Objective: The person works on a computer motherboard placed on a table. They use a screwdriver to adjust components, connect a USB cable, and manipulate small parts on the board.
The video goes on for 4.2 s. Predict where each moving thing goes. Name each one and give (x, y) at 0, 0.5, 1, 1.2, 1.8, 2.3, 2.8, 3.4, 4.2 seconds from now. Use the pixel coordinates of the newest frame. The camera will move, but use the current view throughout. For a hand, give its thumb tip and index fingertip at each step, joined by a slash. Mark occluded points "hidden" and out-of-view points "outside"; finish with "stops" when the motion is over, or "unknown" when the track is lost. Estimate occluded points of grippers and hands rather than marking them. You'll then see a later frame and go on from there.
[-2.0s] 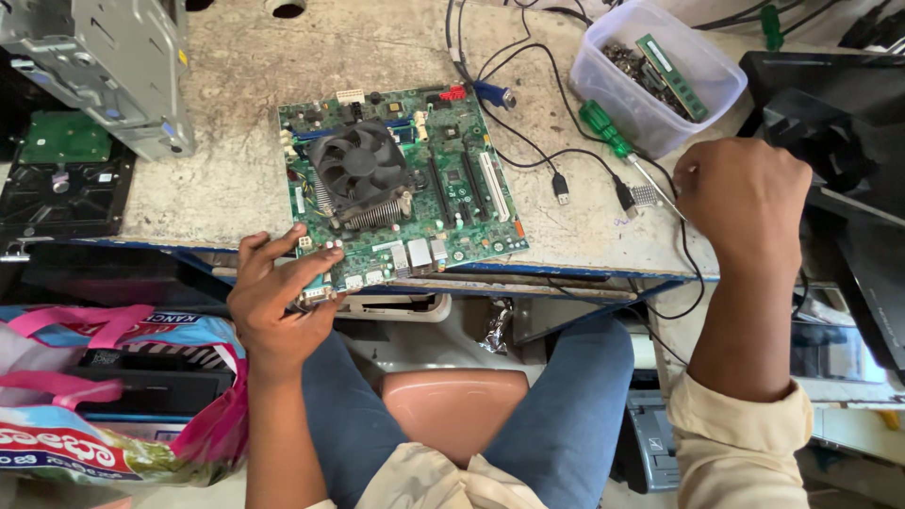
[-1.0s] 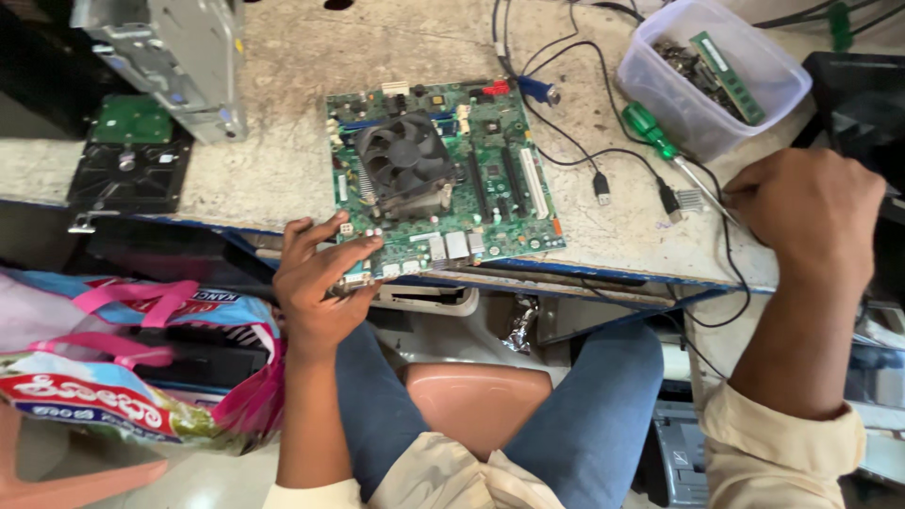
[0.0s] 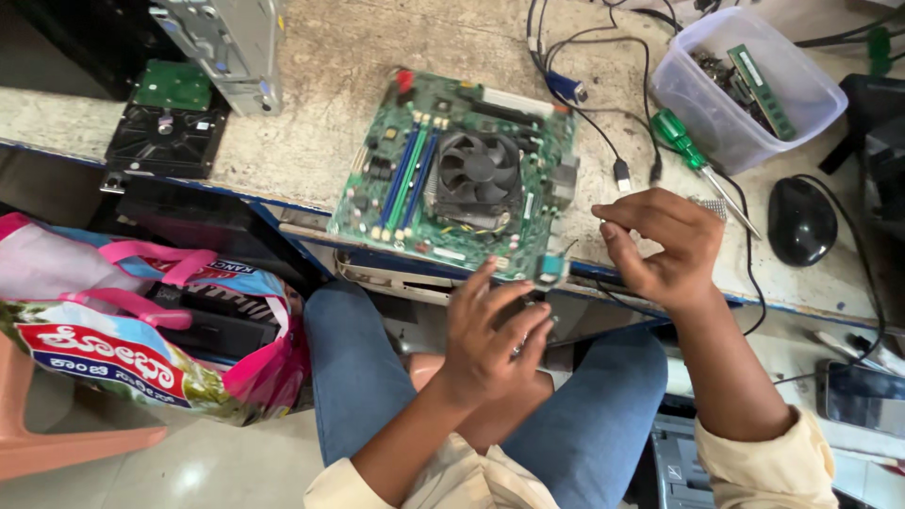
green motherboard with cooling fan: (460, 177) (475, 180) (471, 175) (472, 177) (475, 177) (474, 172) (476, 174) stops
left hand: (545, 324)/(542, 310) (438, 277)/(403, 245) (440, 270)/(409, 242) (441, 271)/(409, 242) (439, 270)/(409, 243) (443, 266)/(409, 241) (444, 267)/(412, 242) (453, 272)/(421, 247) (484, 290)/(490, 271)
right hand: (612, 223)/(604, 210) (588, 254)/(580, 240) (578, 272)/(561, 250) (577, 272)/(567, 258) (694, 206)/(692, 200) (748, 222)/(753, 193) (747, 205)/(750, 181) (666, 218)/(665, 214) (540, 273)/(535, 272)

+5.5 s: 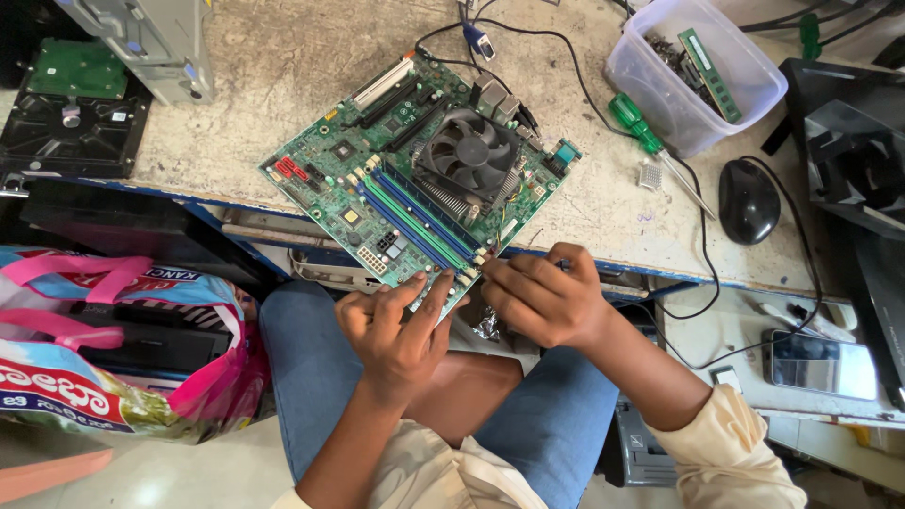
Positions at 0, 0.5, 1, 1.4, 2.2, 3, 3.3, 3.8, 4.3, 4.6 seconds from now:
green motherboard with cooling fan: (423, 181) (421, 181) (421, 181) (420, 181) (434, 192) (436, 174) stops
left hand: (447, 298)/(448, 276) (454, 298)/(448, 276) (447, 295)/(447, 274) (456, 299)/(445, 275) (468, 322)/(446, 271) (481, 313)/(457, 265) (481, 309)/(458, 263) (482, 297)/(462, 257) (444, 285)/(458, 253) (441, 283)/(454, 248)
right hand: (502, 288)/(491, 282) (496, 271)/(494, 276) (493, 289)/(489, 287) (505, 275)/(502, 277) (696, 203)/(711, 181) (684, 190)/(678, 172) (669, 188)/(653, 176) (552, 252)/(547, 240) (490, 312)/(481, 297) (486, 313)/(474, 301)

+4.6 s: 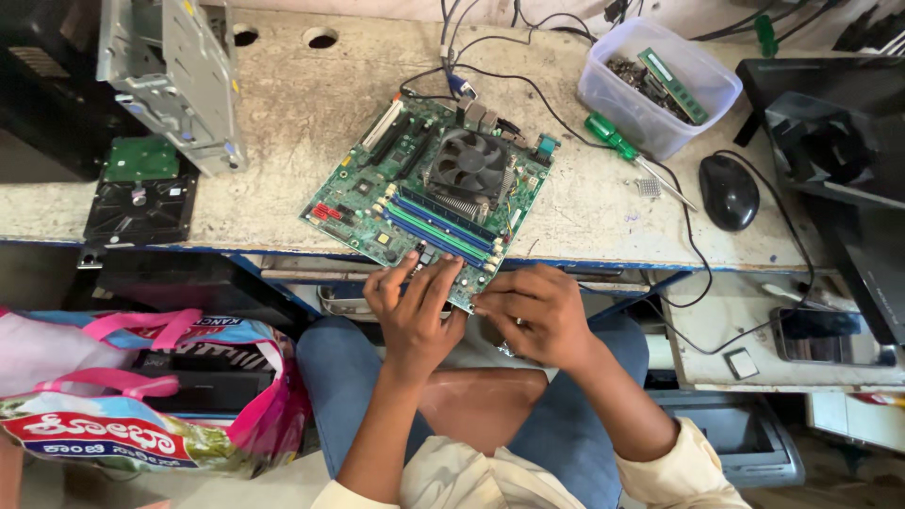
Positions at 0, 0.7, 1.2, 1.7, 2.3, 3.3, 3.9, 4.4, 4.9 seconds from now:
green motherboard with cooling fan: (433, 197) (430, 199) (431, 199) (432, 199) (431, 197) (434, 197) (441, 190) (448, 199) (455, 198)
left hand: (449, 294)/(456, 260) (455, 293)/(456, 259) (455, 291)/(457, 257) (456, 290)/(456, 257) (447, 293)/(447, 258) (382, 261)/(312, 218) (404, 256)/(299, 224) (405, 260)/(313, 230) (402, 259)/(317, 226)
right hand: (490, 314)/(477, 303) (488, 317)/(476, 305) (495, 319)/(477, 300) (482, 328)/(473, 311) (632, 185)/(630, 174) (445, 239)/(432, 229) (403, 263)/(395, 256) (397, 270)/(390, 258) (534, 288)/(536, 277)

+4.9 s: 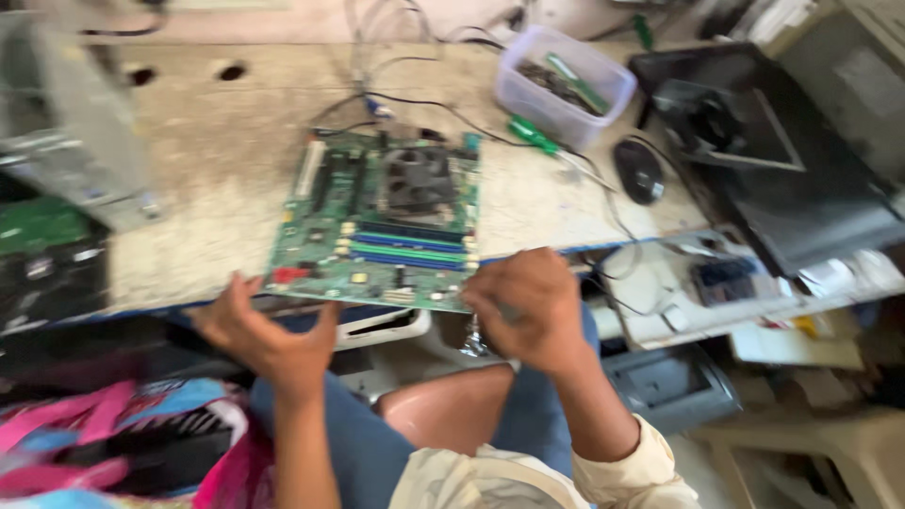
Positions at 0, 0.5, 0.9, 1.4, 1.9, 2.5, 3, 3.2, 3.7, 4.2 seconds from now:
black smartphone: (735, 279) (735, 279) (722, 264) (711, 271) (722, 272) stops
left hand: (336, 291)/(235, 277) (329, 297)/(245, 275) (327, 297)/(258, 285) (336, 292)/(259, 281) (327, 294)/(265, 280) (312, 292)/(259, 284) (310, 295)/(257, 284) (299, 293)/(249, 282) (271, 302)/(237, 291) (265, 305)/(244, 289)
right hand: (473, 297)/(473, 287) (730, 301)/(751, 303) (707, 256)/(755, 252) (699, 259)/(765, 247) (610, 270)/(625, 259) (548, 260)/(557, 231) (570, 265)/(601, 222) (533, 269)/(548, 242) (549, 257)/(541, 245) (550, 248)/(549, 244)

